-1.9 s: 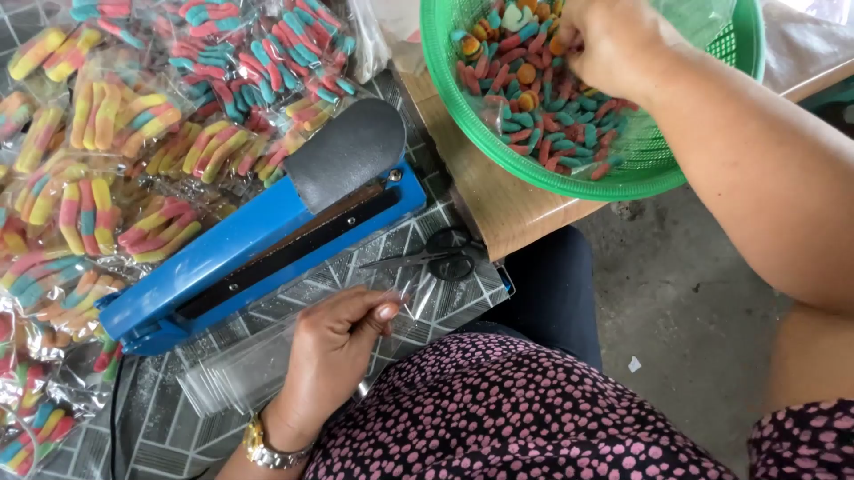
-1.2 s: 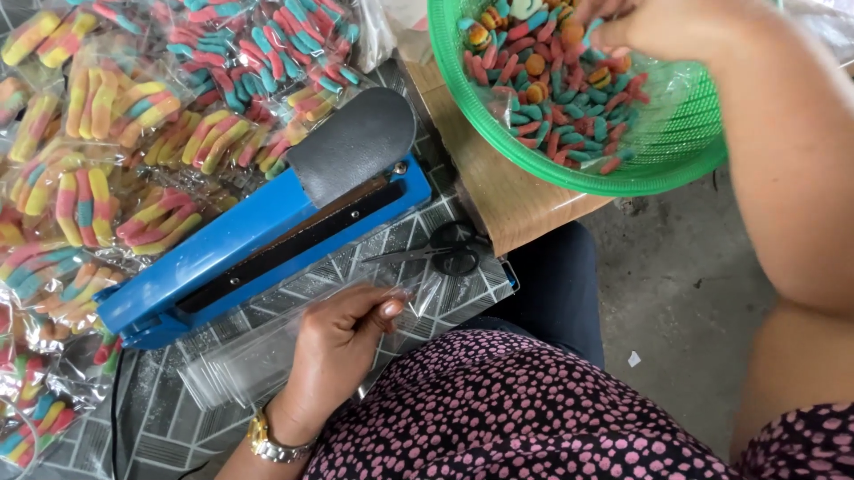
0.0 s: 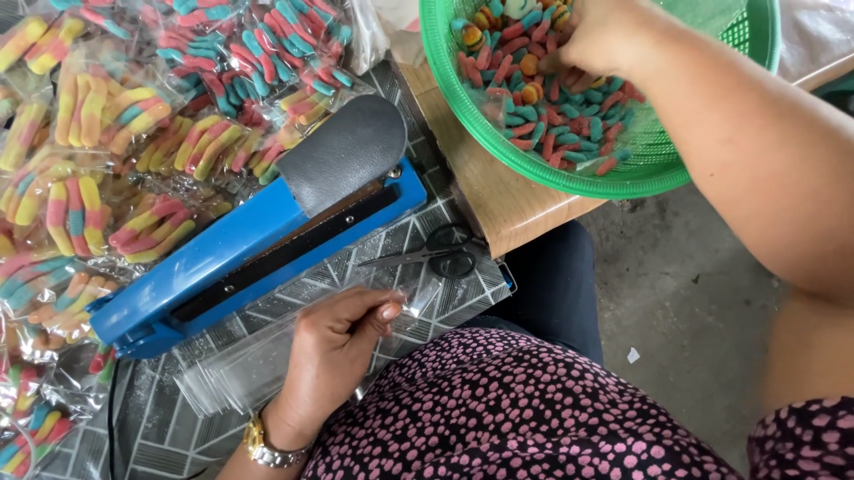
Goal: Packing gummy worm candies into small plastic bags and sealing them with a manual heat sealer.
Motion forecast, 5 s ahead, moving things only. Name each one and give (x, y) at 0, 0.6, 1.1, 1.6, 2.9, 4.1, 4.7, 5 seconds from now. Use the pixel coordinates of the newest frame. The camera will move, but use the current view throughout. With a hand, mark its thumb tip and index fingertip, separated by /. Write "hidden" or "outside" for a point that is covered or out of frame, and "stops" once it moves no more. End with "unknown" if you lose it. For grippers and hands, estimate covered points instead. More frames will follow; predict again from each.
small clear plastic bag: (414, 296) (410, 300) (407, 301) (394, 301) (381, 315) (375, 301) stops
bunch of pink and blue gummy worms: hidden hidden hidden (549, 95) (400, 271) (397, 257) (397, 270) (398, 273)
left hand: (395, 310)/(402, 297) (390, 314)/(397, 300) (389, 316)/(395, 301) (382, 312)/(390, 298) (371, 313)/(389, 313) (365, 302)/(381, 302) (364, 301)/(381, 291) (366, 300)/(381, 310)
right hand: (537, 68)/(558, 50) (576, 56)/(560, 39) (579, 65)/(545, 51) (576, 67)/(572, 81) (421, 252)/(399, 238) (399, 272)/(410, 251) (405, 276)/(406, 265) (405, 274)/(392, 262)

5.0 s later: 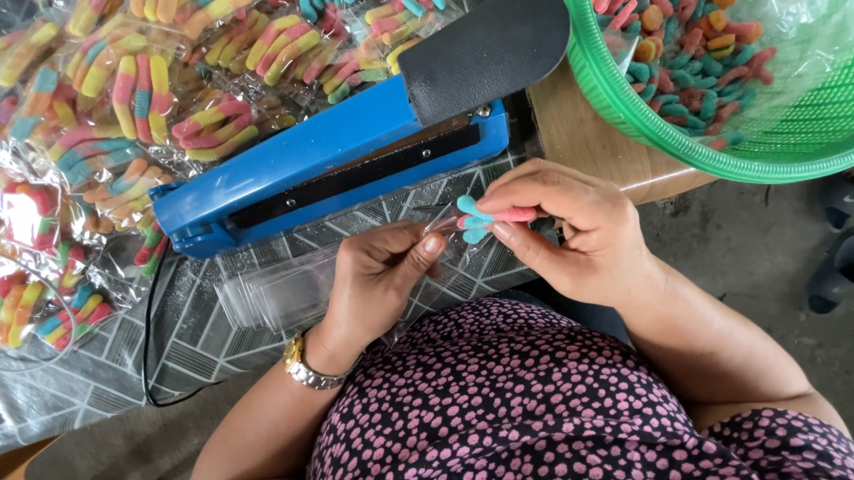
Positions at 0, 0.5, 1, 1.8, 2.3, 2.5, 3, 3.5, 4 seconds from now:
small clear plastic bag: (446, 243) (451, 242) (453, 263) (462, 258) (458, 259) (459, 257) (461, 263) (460, 255) (486, 250)
bunch of pink and blue gummy worms: (486, 220) (487, 218) (477, 234) (473, 237) (462, 243) (462, 243) (467, 258) (460, 247) (474, 256)
left hand: (439, 244)/(447, 258) (446, 245)/(455, 250) (472, 264)/(472, 235) (487, 278)/(473, 221) (485, 268)/(460, 180) (483, 267)/(457, 177) (462, 241)/(454, 169) (481, 276)/(474, 191) (470, 263)/(476, 233)
right hand: (492, 223)/(481, 207) (493, 224)/(481, 201) (480, 242)/(465, 212) (492, 229)/(464, 200) (479, 230)/(462, 217) (477, 230)/(455, 223) (471, 233)/(458, 214) (474, 242)/(474, 234) (503, 270)/(524, 273)

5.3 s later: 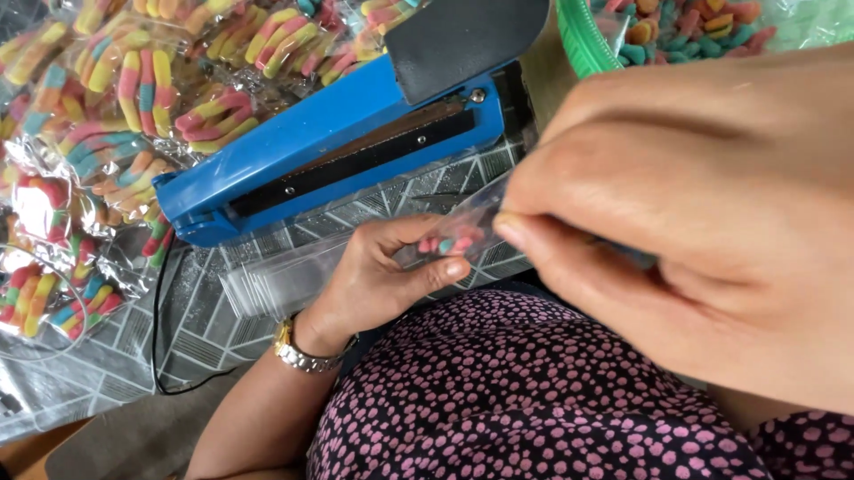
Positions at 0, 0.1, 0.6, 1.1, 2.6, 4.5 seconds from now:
small clear plastic bag: (468, 224) (458, 222) (469, 216) (493, 194) (498, 196) (314, 162)
bunch of pink and blue gummy worms: (448, 244) (445, 244) (458, 289) (462, 260) (438, 245) (337, 208)
blue heat sealer with black-handled lever: (342, 127) (342, 127) (342, 127) (342, 127) (342, 127) (346, 162)
left hand: (461, 269)/(477, 230) (463, 260)/(478, 240) (482, 276)/(486, 264) (484, 288)/(488, 260) (459, 261)/(455, 241) (351, 224)/(382, 235)

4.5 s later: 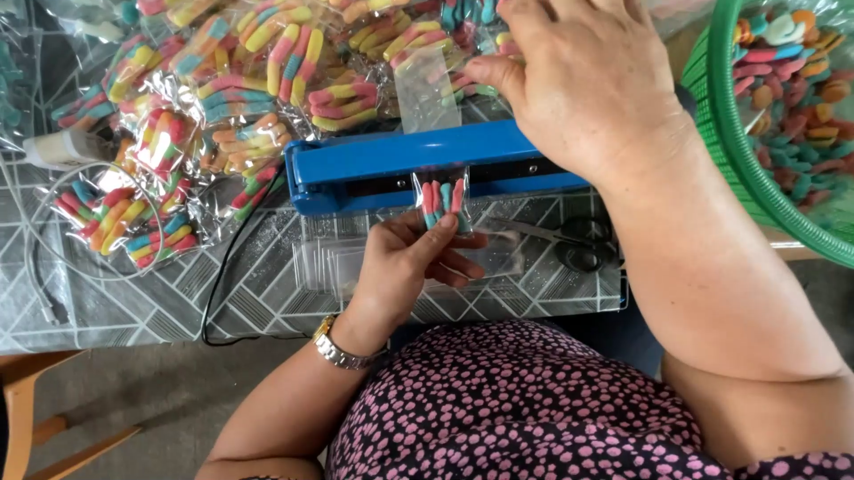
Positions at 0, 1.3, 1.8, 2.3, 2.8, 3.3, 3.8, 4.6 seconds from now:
blue heat sealer with black-handled lever: (467, 161) (463, 164) (463, 164) (462, 164) (462, 163) (463, 164) (464, 163) (486, 156)
left hand: (454, 219)/(472, 238) (452, 222)/(463, 229) stops
right hand: (472, 67)/outside (486, 86)/(506, 49) (487, 87)/(498, 52) (487, 91)/(495, 59) (486, 91)/(493, 60) (486, 91)/(493, 61) (486, 90)/(491, 59) (547, 89)/(541, 90)

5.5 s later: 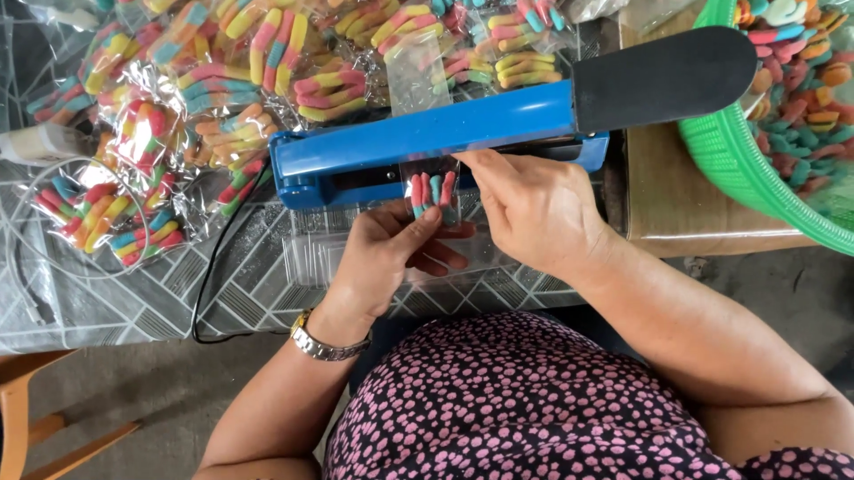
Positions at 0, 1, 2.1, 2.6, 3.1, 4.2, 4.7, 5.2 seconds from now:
bunch of pink and blue gummy worms: (432, 193) (432, 194) (431, 201) (435, 209) stops
blue heat sealer with black-handled lever: (464, 131) (464, 131) (464, 131) (465, 133) (459, 149) (453, 152) stops
left hand: (440, 210)/(449, 215) (440, 215)/(447, 212) (439, 222)/(456, 225) (441, 226)/(450, 235) (440, 231)/(454, 242) (438, 229)/(451, 235) (438, 229)/(446, 228) (440, 225)/(449, 221)
right hand: (481, 165)/(462, 156) (502, 151)/(499, 135) (509, 153)/(504, 156) (542, 96)/(549, 67) (522, 39)/(527, 25) (500, 73)/(514, 47) (504, 72)/(507, 43) (503, 70)/(508, 43)

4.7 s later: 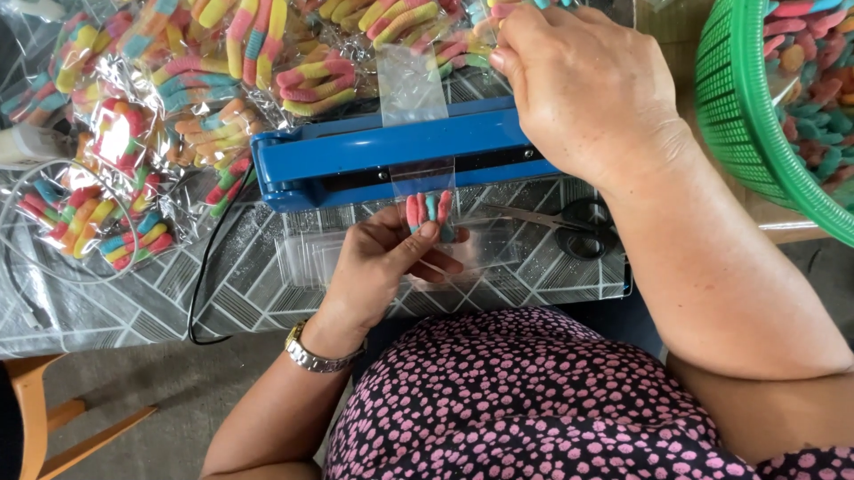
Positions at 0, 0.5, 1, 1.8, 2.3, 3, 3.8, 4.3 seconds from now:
blue heat sealer with black-handled lever: (448, 147) (448, 146) (448, 147) (447, 147) (447, 148) (467, 152) (459, 131) (459, 131)
right hand: (503, 58)/(506, 25) (502, 56)/(508, 25) (501, 57)/(510, 44) (499, 59)/(514, 43) (500, 59)/(515, 45) (528, 65)/(557, 87) (477, 191)/(440, 149) (466, 220)/(422, 146)

